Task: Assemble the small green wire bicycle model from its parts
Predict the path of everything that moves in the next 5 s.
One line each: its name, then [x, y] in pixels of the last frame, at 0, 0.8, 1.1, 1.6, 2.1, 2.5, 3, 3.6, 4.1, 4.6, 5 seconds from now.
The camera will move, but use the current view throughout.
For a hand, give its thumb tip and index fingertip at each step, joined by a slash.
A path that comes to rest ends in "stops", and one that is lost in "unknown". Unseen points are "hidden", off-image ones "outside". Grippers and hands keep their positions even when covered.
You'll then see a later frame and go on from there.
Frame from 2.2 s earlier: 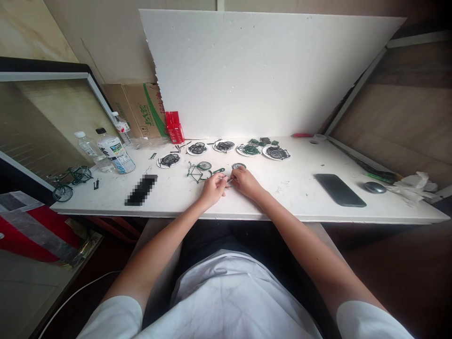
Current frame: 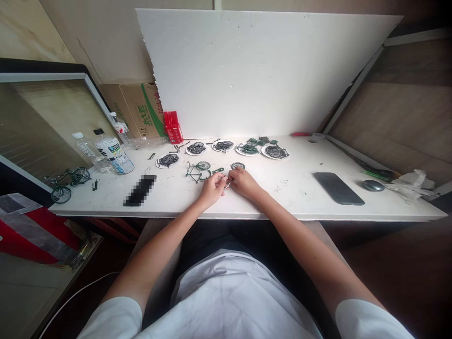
left hand: [227, 178]/[225, 180] [229, 179]/[226, 181] [229, 179]/[226, 181] [229, 179]/[226, 181] [222, 173]/[220, 175] [219, 171]/[216, 175] stops
right hand: [234, 181]/[231, 183] [231, 183]/[231, 184] [230, 183]/[232, 184] [230, 183]/[231, 184] [231, 170]/[229, 178] [228, 179]/[225, 179] [227, 187]/[223, 188] [231, 185]/[225, 185] stops

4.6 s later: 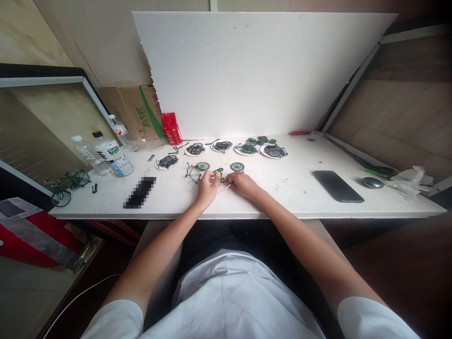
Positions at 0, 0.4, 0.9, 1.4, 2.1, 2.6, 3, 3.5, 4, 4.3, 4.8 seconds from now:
small silver screwdriver: [228, 186] [228, 187] [225, 175] stops
right hand: [232, 184]/[226, 184] [231, 183]/[225, 185] [230, 176]/[227, 177] [229, 171]/[230, 173] stops

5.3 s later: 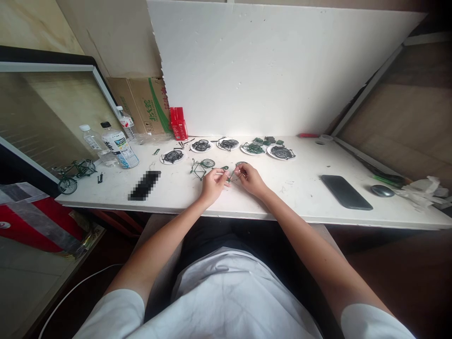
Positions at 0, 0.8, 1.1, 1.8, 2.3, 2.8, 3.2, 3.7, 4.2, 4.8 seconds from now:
small silver screwdriver: [233, 173] [230, 183] [232, 184] [229, 185] [230, 182] [228, 186] [225, 189] [236, 172] [235, 169] [233, 169]
left hand: [230, 172]/[225, 174] [223, 169]/[219, 172] [225, 163]/[220, 168] [223, 167]/[218, 171] [223, 167]/[218, 171] [222, 167]/[217, 171] [222, 167]/[217, 171] [225, 167]/[221, 172] [230, 172]/[227, 173] [232, 176]/[232, 176]
right hand: [236, 172]/[236, 173] [227, 191]/[223, 192] [224, 194]/[222, 194] [228, 192]/[221, 193] [227, 187]/[223, 184] [225, 190]/[222, 188] [226, 191]/[222, 190] [231, 175]/[234, 179] [234, 170]/[235, 173] [232, 172]/[232, 174]

